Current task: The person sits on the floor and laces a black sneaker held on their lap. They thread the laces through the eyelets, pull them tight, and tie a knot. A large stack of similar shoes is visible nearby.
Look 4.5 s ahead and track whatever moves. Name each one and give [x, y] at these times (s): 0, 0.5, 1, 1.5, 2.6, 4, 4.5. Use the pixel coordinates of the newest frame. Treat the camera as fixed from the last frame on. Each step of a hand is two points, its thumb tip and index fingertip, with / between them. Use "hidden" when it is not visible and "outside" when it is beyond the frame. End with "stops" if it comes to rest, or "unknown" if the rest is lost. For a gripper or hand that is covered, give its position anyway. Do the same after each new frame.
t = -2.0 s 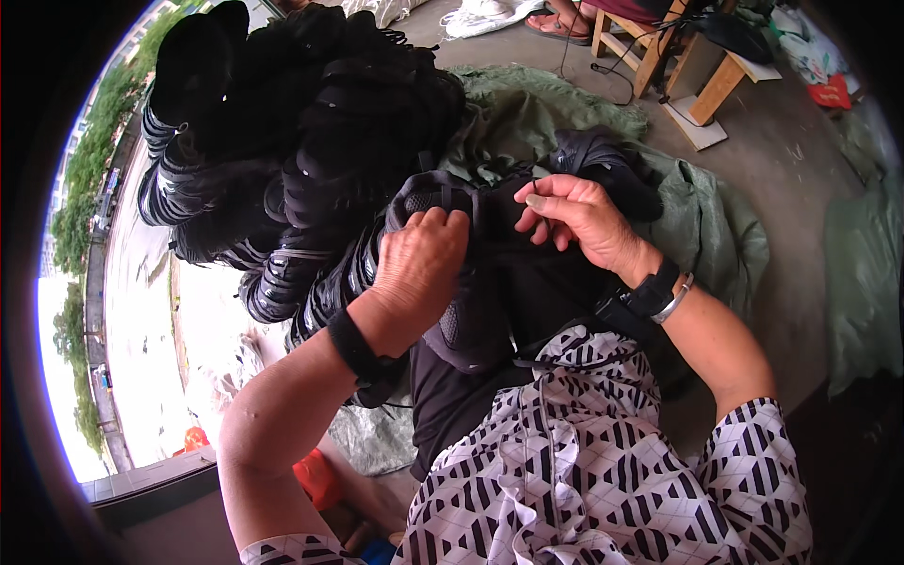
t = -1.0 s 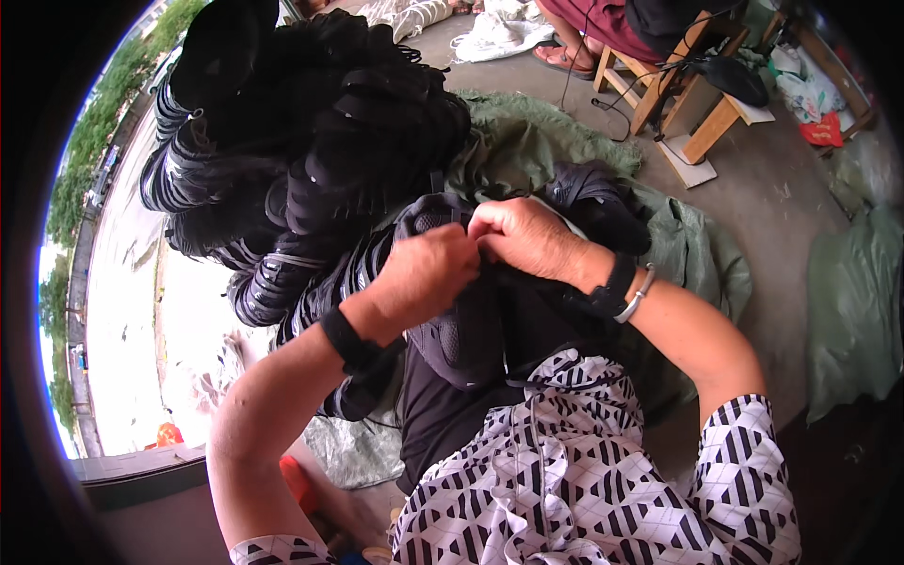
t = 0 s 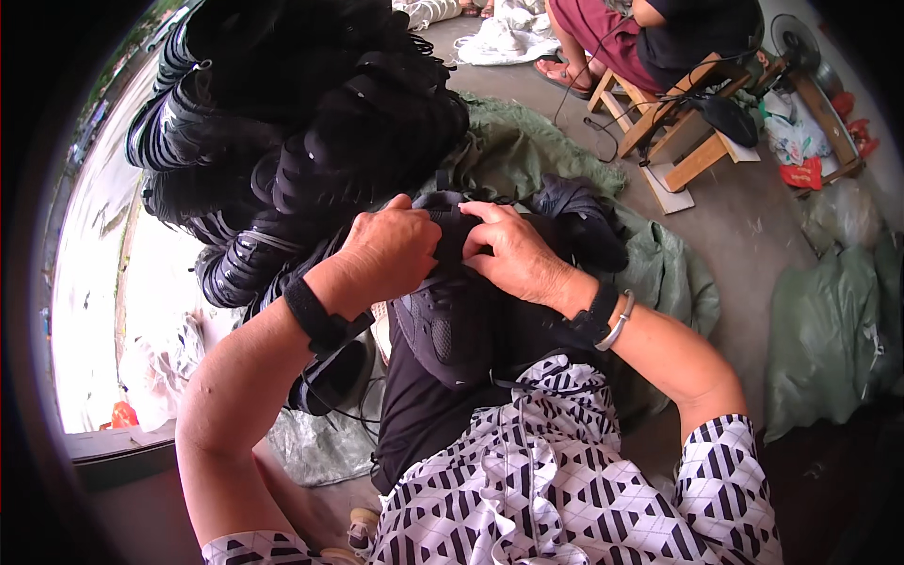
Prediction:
black flat shoelace: [441, 275] [447, 272] [447, 275] [460, 262] [421, 262] [459, 267] [468, 271]
left hand: [425, 264]/[418, 256] [426, 265]/[422, 259] [424, 265]/[424, 261] [442, 269]/[437, 258] [315, 259]/[355, 284] [257, 218]/[278, 208] [420, 317]/[420, 288]
right hand: [472, 257]/[470, 256] [470, 258]/[472, 255] [476, 257]/[477, 251] [469, 257]/[467, 253] [474, 285]/[493, 282] [668, 203]/[676, 228] [593, 229]/[580, 223]

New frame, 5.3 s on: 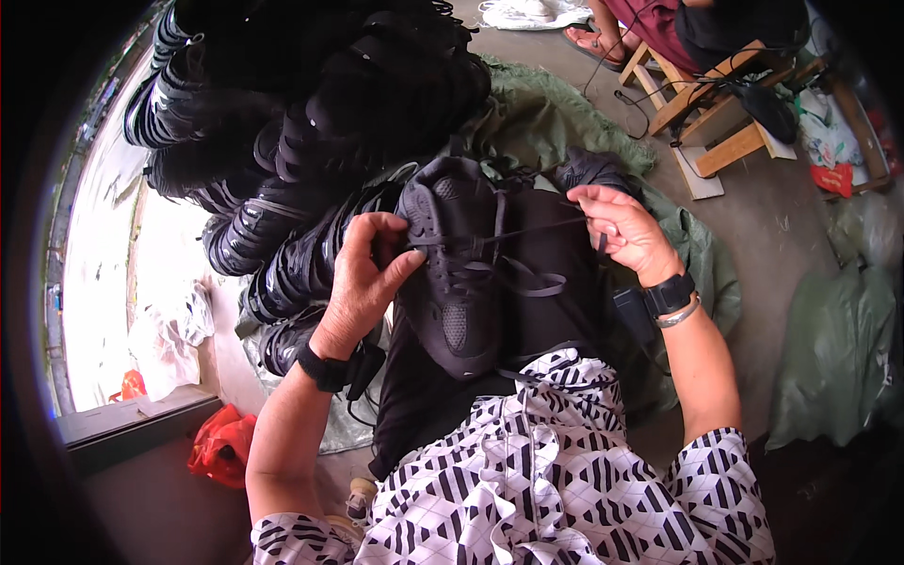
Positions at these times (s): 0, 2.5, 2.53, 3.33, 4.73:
black flat shoelace: [487, 247] [471, 246] [473, 245] [454, 262] [449, 251]
left hand: [418, 251]/[399, 237] [429, 262]/[428, 255] [426, 262]/[423, 257] [412, 259]/[399, 249] [340, 254]/[354, 250]
right hand: [575, 203]/[562, 198] [505, 199]/[502, 206] [523, 178]/[516, 182] [496, 272]/[494, 258] [649, 219]/[641, 196]

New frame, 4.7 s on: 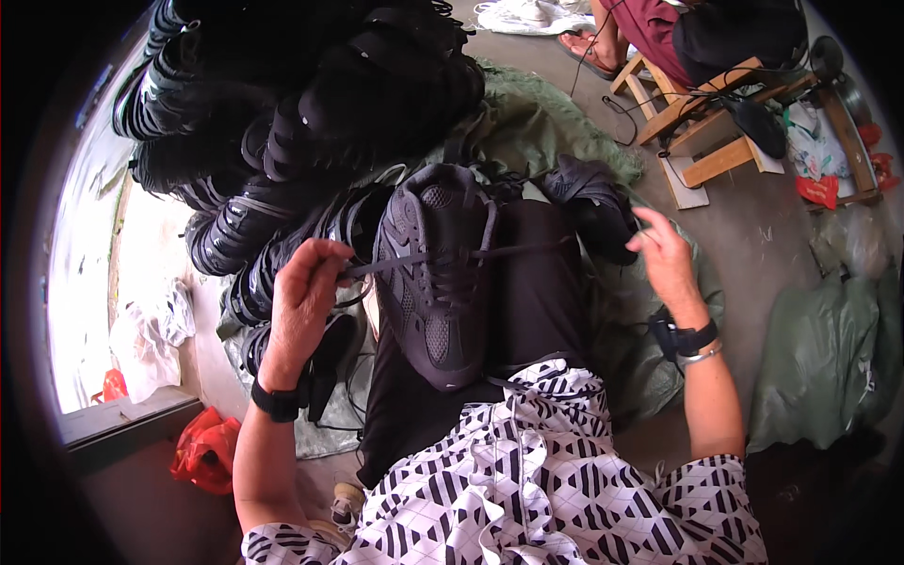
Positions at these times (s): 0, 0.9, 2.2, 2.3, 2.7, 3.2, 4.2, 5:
black flat shoelace: [445, 260] [450, 259] [448, 256] [443, 255] [428, 256] [455, 240] [596, 153] [427, 250]
left hand: [333, 260]/[347, 256] [386, 269]/[392, 278] [406, 250]/[393, 258] [404, 257]/[393, 263] [390, 266]/[413, 239] [412, 251]/[435, 244] [492, 269]/[467, 259] [395, 254]/[402, 236]
right hand: [644, 234]/[637, 211] [495, 252]/[497, 254] [492, 248]/[501, 252] [494, 259]/[491, 252] [504, 245]/[496, 242] [489, 256]/[488, 250] [755, 6]/[740, 16] [470, 230]/[463, 222]

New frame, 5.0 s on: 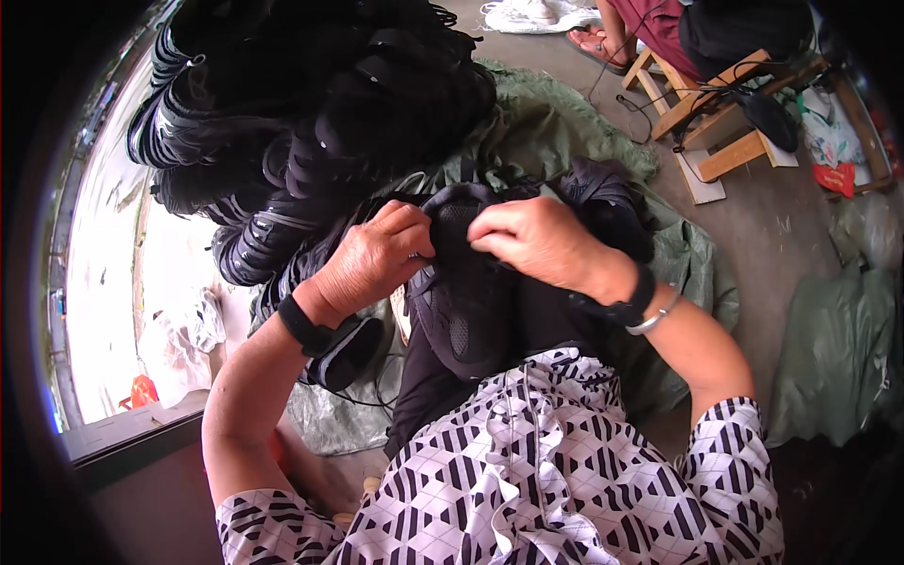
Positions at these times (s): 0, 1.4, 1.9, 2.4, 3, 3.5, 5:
black flat shoelace: [445, 261] hidden [527, 251] [466, 257] [466, 267] [415, 273] [473, 265]
left hand: [417, 265]/[422, 251] [526, 245]/[540, 231] [286, 188]/[301, 189] [267, 250]/[285, 249] [404, 237]/[423, 239] [224, 284]/[227, 292] [433, 249]/[431, 265]

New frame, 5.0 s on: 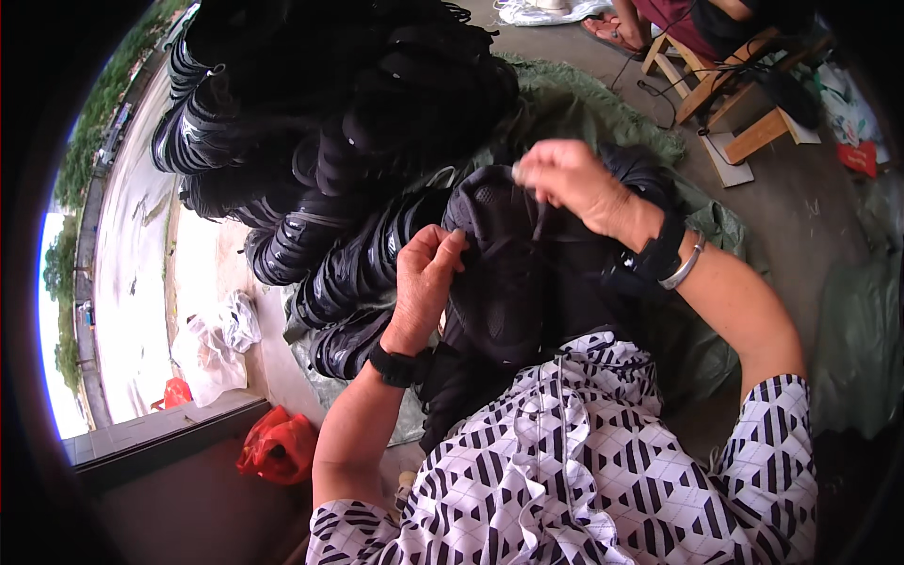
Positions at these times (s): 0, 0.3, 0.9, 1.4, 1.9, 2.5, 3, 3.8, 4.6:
black flat shoelace: [501, 247] [547, 218] [579, 206] [472, 226] [586, 167] [527, 209] [480, 229] [491, 246] [478, 239]
left hand: [462, 233]/[460, 250] [466, 229]/[460, 223] [476, 239]/[463, 230] [471, 192]/[478, 204] [497, 199]/[491, 170] [402, 188]/[427, 195] [294, 210]/[314, 196] [448, 260]/[441, 238] [345, 174]/[362, 172]
right hand: [531, 170]/[531, 179] [606, 98]/[597, 114] [647, 116]/[625, 126] [473, 225]/[470, 222] [723, 49]/[690, 68] [742, 131]/[728, 134] [561, 183]/[550, 177] [542, 224]/[557, 230] [549, 227]/[537, 220]

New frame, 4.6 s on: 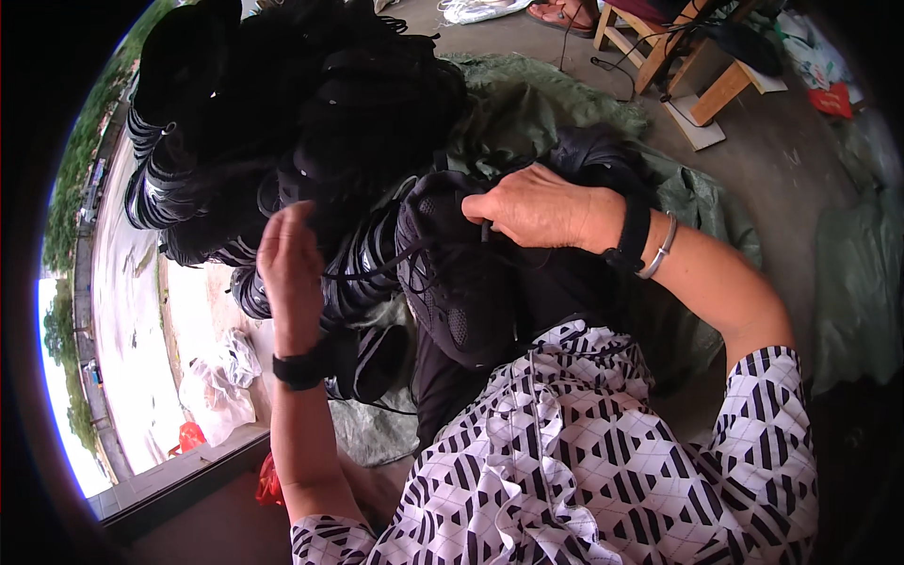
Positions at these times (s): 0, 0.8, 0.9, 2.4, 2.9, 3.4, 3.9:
black mesh sneaker upper: [455, 268] [452, 273] [452, 275] [452, 271] [446, 277] [388, 315] [337, 339]
black flat shoelace: [431, 251] [451, 249] [450, 250] [448, 255] [436, 267] [347, 325] [294, 340]
left hand: [294, 213]/[310, 207] [402, 246]/[406, 260] [404, 247]/[408, 261] [396, 254]/[408, 270] [399, 223]/[416, 199] [310, 273]/[328, 249] [276, 308]/[281, 284]
right hand: [502, 226]/[490, 221] [504, 115]/[517, 115] [490, 136]/[500, 135] [514, 193]/[522, 185] [491, 247]/[493, 239] [480, 244]/[468, 233] [408, 235]/[411, 214]

